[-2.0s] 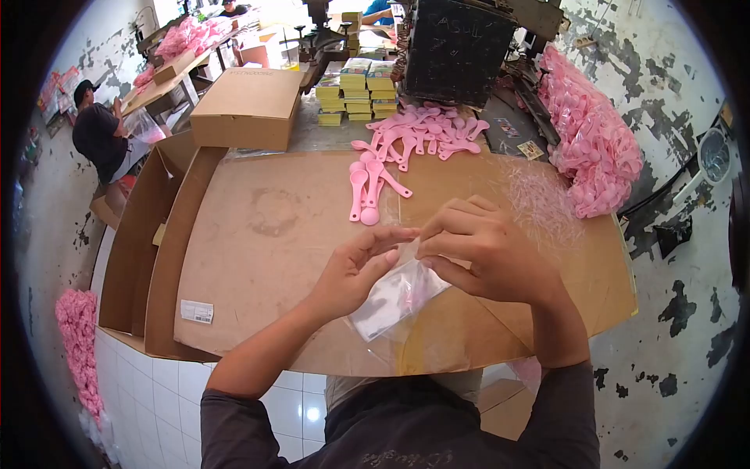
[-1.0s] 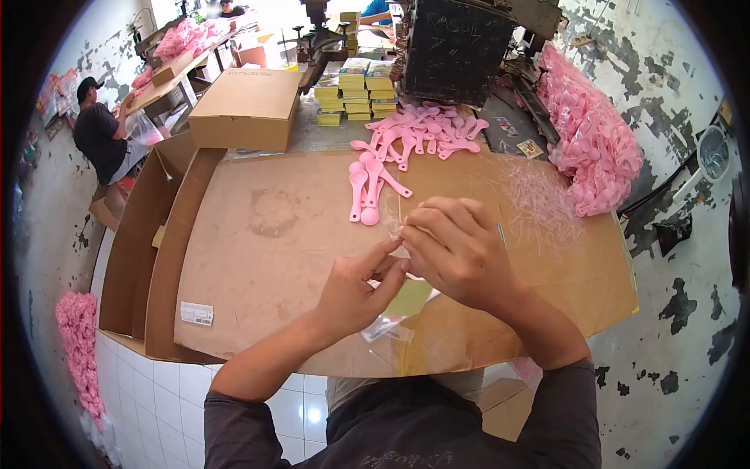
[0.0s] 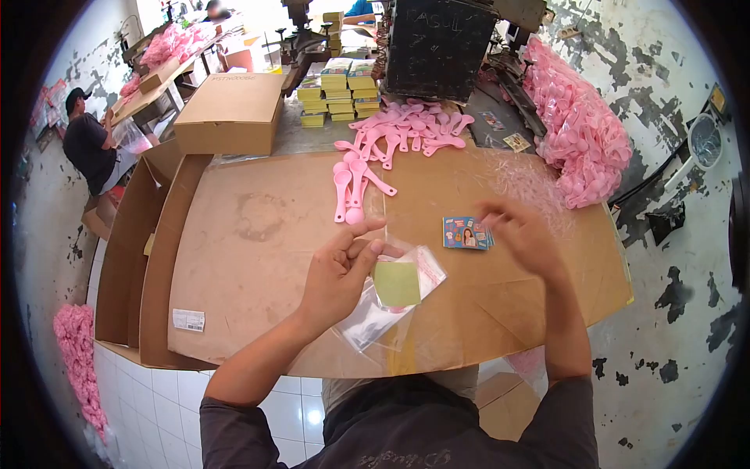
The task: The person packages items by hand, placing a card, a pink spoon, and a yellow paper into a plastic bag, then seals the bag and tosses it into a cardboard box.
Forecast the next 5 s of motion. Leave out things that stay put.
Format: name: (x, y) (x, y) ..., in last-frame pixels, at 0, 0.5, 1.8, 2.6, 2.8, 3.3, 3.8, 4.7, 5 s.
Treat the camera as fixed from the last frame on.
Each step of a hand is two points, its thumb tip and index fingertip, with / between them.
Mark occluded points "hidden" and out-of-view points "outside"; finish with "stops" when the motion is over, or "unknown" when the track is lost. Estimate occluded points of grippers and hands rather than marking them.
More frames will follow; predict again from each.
clear plastic bag with card and spoon: (397, 285) (400, 271) (397, 250) hidden hidden hidden hidden hidden hidden
clear plastic bag: (377, 312) (377, 312) (377, 312) (377, 312) (397, 282) (400, 276) (380, 284) (358, 277) (346, 268)
blue picture card with yellow back: (465, 232) (465, 232) (465, 232) (465, 229) (460, 225) (438, 248) (418, 257) (369, 271) (365, 267)
pink plastic spoon: (377, 181) (377, 181) (377, 181) (377, 181) (377, 181) (377, 181) (377, 181) (373, 178) (418, 198)
left hand: (378, 246)/(382, 224) (382, 249)/(386, 234) (383, 258)/(385, 242) (391, 271)/(382, 257) (387, 272)/(381, 252) (385, 255)/(382, 234) (391, 262)/(388, 234) (375, 246)/(378, 237) (373, 243)/(377, 230)
right hand: (488, 227)/(481, 204) (415, 248)/(407, 235) (420, 252)/(405, 229) (474, 224)/(475, 215) (471, 224)/(471, 217) (442, 245)/(438, 233) (431, 251)/(422, 234) (381, 187)/(383, 170) (428, 200)/(426, 188)

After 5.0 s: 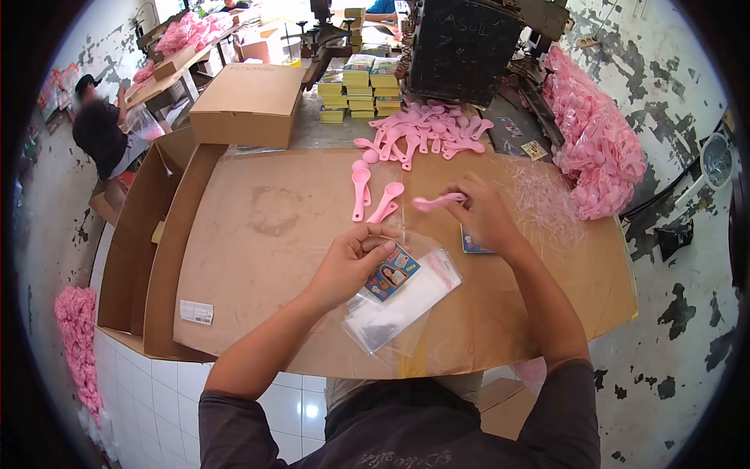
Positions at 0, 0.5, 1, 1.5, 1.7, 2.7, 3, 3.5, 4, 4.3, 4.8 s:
clear plastic bag: (388, 278) (399, 285) (397, 293) (394, 300) (418, 287) (406, 299) (407, 296) (408, 277) (425, 278) stops
blue picture card with yellow back: (391, 272) (402, 281) (399, 291) (393, 302) (427, 286) (407, 298) (408, 293) (407, 275) (424, 277) stops
pink plastic spoon: (438, 202) (444, 242) (397, 293) (394, 301) (420, 294) hidden hidden (400, 301) (413, 304) (420, 306) (423, 306)
left hand: (393, 246)/(397, 232) (405, 255)/(407, 231) (405, 257)/(412, 249) (400, 260)/(414, 244) (403, 255)/(411, 227) (403, 269)/(398, 223) (409, 265)/(404, 225) (396, 242)/(401, 243) (403, 248)/(408, 242) (401, 254)/(403, 245) (399, 257)/(403, 245)
right hand: (448, 205)/(447, 192) (462, 225)/(459, 209) (437, 244)/(422, 228) (423, 278)/(419, 265) (439, 250)/(438, 238) (415, 244)/(413, 225) (461, 202)/(462, 195) (561, 204)/(560, 184) (436, 252)/(427, 245) (440, 247)/(430, 241) (444, 253)/(437, 249)

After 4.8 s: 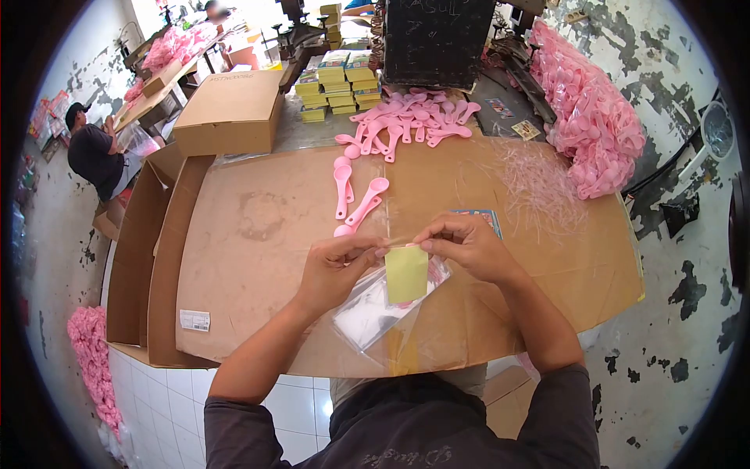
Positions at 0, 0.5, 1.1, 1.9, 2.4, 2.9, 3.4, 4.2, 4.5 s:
clear plastic bag: (407, 277) (410, 274) (409, 278) (294, 175) hidden hidden hidden hidden hidden
blue picture card with yellow back: (407, 274) (410, 272) (409, 276) (294, 174) hidden hidden hidden hidden hidden
clear plastic bag: (380, 306) (380, 306) (380, 306) (380, 306) (380, 306) (388, 297) (385, 297) (366, 289) (364, 288)
blue picture card with yellow back: (479, 220) (479, 220) (479, 220) (479, 220) (465, 226) (459, 217) (436, 230) (367, 283) (363, 283)
pink plastic spoon: (368, 198) (368, 198) (368, 198) (368, 198) (368, 198) (368, 198) (368, 198) (368, 198) (361, 213)
left hand: (378, 253)/(382, 241) (377, 256)/(385, 246) (383, 255)/(384, 243) (271, 197)/(281, 190) (390, 276)/(380, 253) (392, 263)/(385, 254) (395, 265)/(381, 220) (390, 268)/(385, 226) (384, 264)/(387, 233)
right hand: (425, 246)/(418, 242) (432, 245)/(423, 239) (424, 247)/(417, 241) (451, 218)/(447, 194) (479, 222)/(478, 209) (477, 214)/(479, 205) (456, 235)/(449, 212) (413, 232)/(397, 230) (381, 226)/(361, 208)

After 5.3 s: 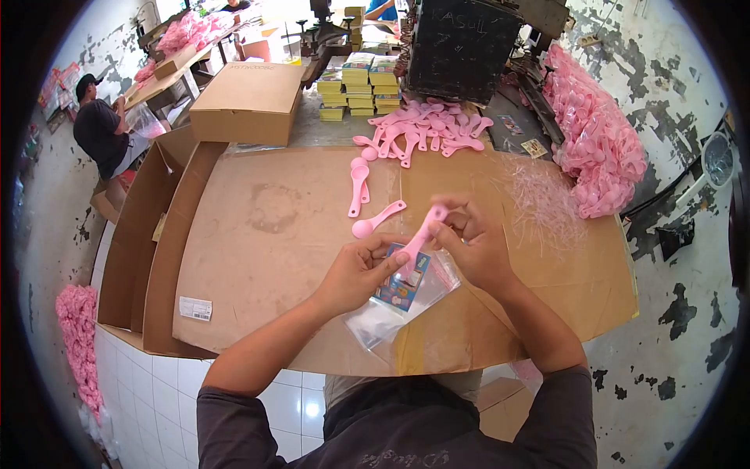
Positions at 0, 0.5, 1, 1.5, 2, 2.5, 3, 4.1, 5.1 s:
clear plastic bag: (397, 285) (395, 298) (402, 286) (399, 285) (396, 296) (390, 289) (397, 286) (418, 279) (417, 267)
blue picture card with yellow back: (400, 279) (395, 296) (409, 280) (402, 287) (399, 298) (393, 287) (397, 284) (417, 276) (416, 263)
pink plastic spoon: (420, 238) (397, 304) (394, 302) hidden hidden hidden hidden (416, 308) (418, 295)
left hand: (406, 260)/(411, 245) (406, 273)/(419, 251) (403, 266)/(412, 242) (397, 254)/(412, 239) (401, 268)/(403, 240) (395, 252)/(394, 217) (393, 241)/(396, 219) (397, 255)/(408, 247) (403, 269)/(408, 236)
right hand: (434, 231)/(433, 197) (427, 272)/(418, 266) (418, 253)/(423, 244) (414, 238)/(418, 226) (413, 252)/(410, 235) (551, 192)/(547, 179) (499, 216)/(501, 192) (447, 254)/(439, 250) (437, 263)/(429, 238)

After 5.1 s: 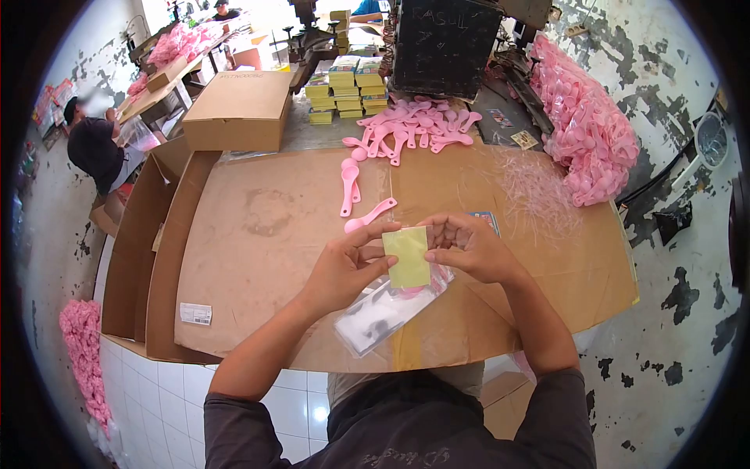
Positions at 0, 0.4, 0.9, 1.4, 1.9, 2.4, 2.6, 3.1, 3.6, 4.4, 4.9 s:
clear plastic bag: (407, 260) (379, 246) (332, 209) hidden hidden hidden hidden hidden hidden hidden hidden
blue picture card with yellow back: (407, 257) (378, 243) (332, 207) hidden hidden hidden hidden hidden hidden hidden hidden
pink plastic spoon: (410, 288) (389, 280) (351, 242) hidden hidden hidden hidden hidden hidden hidden hidden
clear plastic bag: (390, 307) (390, 307) (390, 307) (390, 307) (401, 292) (399, 294) (399, 294) (401, 294) (399, 292) (390, 295) (387, 297)
blue picture card with yellow back: (484, 222) (484, 222) (484, 222) (484, 222) (484, 222) (484, 222) (484, 222) (477, 224) (451, 233) (437, 234) (428, 247)
left hand: (393, 264)/(397, 231) (360, 243)/(364, 206) (308, 206)/(306, 174) (270, 180)/(271, 164) (406, 276)/(398, 258) (404, 277)/(398, 259) (405, 278)/(399, 260) (401, 270)/(396, 263) (398, 262)/(398, 253) (398, 254)/(391, 228) (398, 258)/(393, 228)
right hand: (427, 256)/(418, 232) (439, 234)/(431, 217) (449, 220)/(442, 218) (568, 198)/(562, 187) (497, 212)/(492, 202) (528, 155)/(531, 158) (553, 150)/(544, 152) (490, 227)/(486, 210) (459, 231)/(454, 220) (447, 236)/(442, 220) (443, 244)/(437, 233)

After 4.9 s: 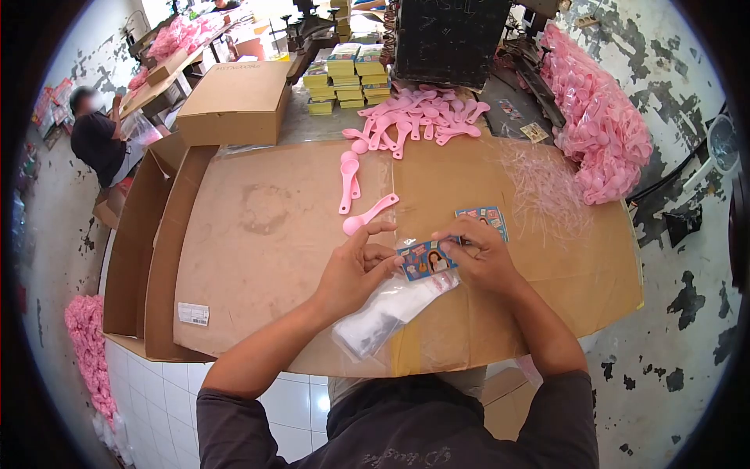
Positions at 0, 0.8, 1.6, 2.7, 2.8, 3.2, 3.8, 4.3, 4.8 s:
clear plastic bag: (386, 303) (399, 288) (376, 279) (395, 297) (396, 291) (400, 294) (391, 296) (391, 287) (395, 284)
blue picture card with yellow back: (428, 258) (410, 276) (381, 269) (399, 296) (399, 295) (398, 296) (387, 298) (390, 286) (395, 283)
pink plastic spoon: (370, 213) (370, 213) (433, 218) (396, 299) (398, 296) (394, 302) (389, 310) (386, 316) (393, 314)
left hand: (398, 262)/(393, 229) (404, 273)/(402, 234) (386, 249)/(384, 219) (395, 261)/(406, 238) (390, 266)/(399, 234) (398, 275)/(403, 242) (398, 277)/(394, 234) (388, 254)/(394, 237) (378, 240)/(387, 233)
right hand: (446, 246)/(440, 235) (428, 253)/(424, 246) (453, 206)/(445, 207) (420, 268)/(412, 263) (422, 255)/(410, 247) (422, 238)/(415, 218) (413, 226)/(416, 218) (585, 192)/(577, 168) (412, 258)/(407, 244)

